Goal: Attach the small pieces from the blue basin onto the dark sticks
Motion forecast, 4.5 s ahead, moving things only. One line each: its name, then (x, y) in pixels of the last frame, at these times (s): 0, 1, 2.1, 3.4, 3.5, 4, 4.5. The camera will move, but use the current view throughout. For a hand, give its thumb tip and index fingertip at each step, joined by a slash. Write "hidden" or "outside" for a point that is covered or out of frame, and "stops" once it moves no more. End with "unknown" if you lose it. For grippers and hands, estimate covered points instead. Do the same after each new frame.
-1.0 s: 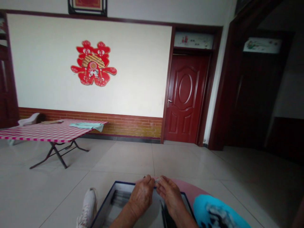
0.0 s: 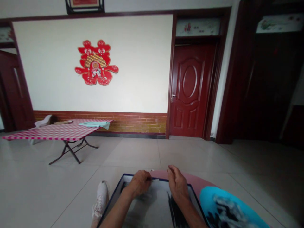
clear pen barrel: hidden hidden hidden (150, 158) (149, 156) (150, 167) (148, 167)
thin dark pen refill: hidden hidden hidden hidden hidden (160, 184) (168, 171)
left hand: (148, 183)/(152, 185) (141, 180)/(143, 181) (145, 165)/(147, 165) (150, 162)/(151, 161) (151, 162)/(152, 162) (153, 165)/(151, 162) (151, 162)/(148, 164)
right hand: (170, 170)/(168, 167) (165, 174)/(162, 172) (150, 207)/(145, 211) (173, 192)/(168, 188) (172, 192)/(168, 189) (166, 169)/(166, 167) (177, 166)/(180, 166)

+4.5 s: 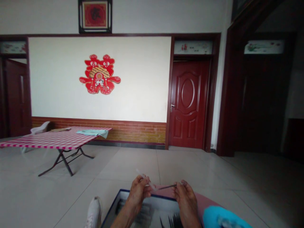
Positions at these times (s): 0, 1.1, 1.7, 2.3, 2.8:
clear pen barrel: (147, 181) (152, 182) (157, 186) (151, 178) (147, 178)
thin dark pen refill: (168, 187) (161, 184) (159, 186) hidden hidden
left hand: (150, 176)/(147, 178) (152, 176)/(150, 180) (163, 188)/(162, 198) (151, 182)/(153, 173) (148, 180)/(150, 173)
right hand: (177, 181)/(181, 180) (167, 183)/(165, 182) (171, 184)/(170, 180) (162, 209)/(160, 212) (164, 214)/(162, 216)

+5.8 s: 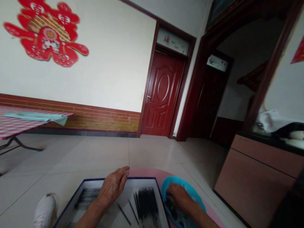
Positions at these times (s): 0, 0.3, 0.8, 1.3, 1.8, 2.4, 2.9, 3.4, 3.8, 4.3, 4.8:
small black pen tip: hidden hidden (139, 168) (133, 173) (131, 175) (131, 176) (133, 176) hidden hidden hidden hidden
left hand: (127, 174)/(130, 168) (127, 174)/(131, 169) (128, 174)/(133, 168) (130, 177)/(136, 172) (129, 179)/(132, 179) (129, 179)/(130, 183) (130, 178)/(132, 179) (130, 181)/(132, 182) stops

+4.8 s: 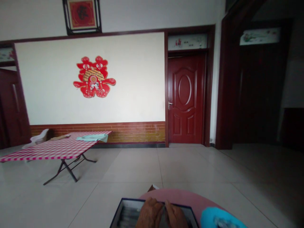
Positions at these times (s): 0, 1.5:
left hand: (162, 210)/(164, 208) (158, 200)/(163, 197)

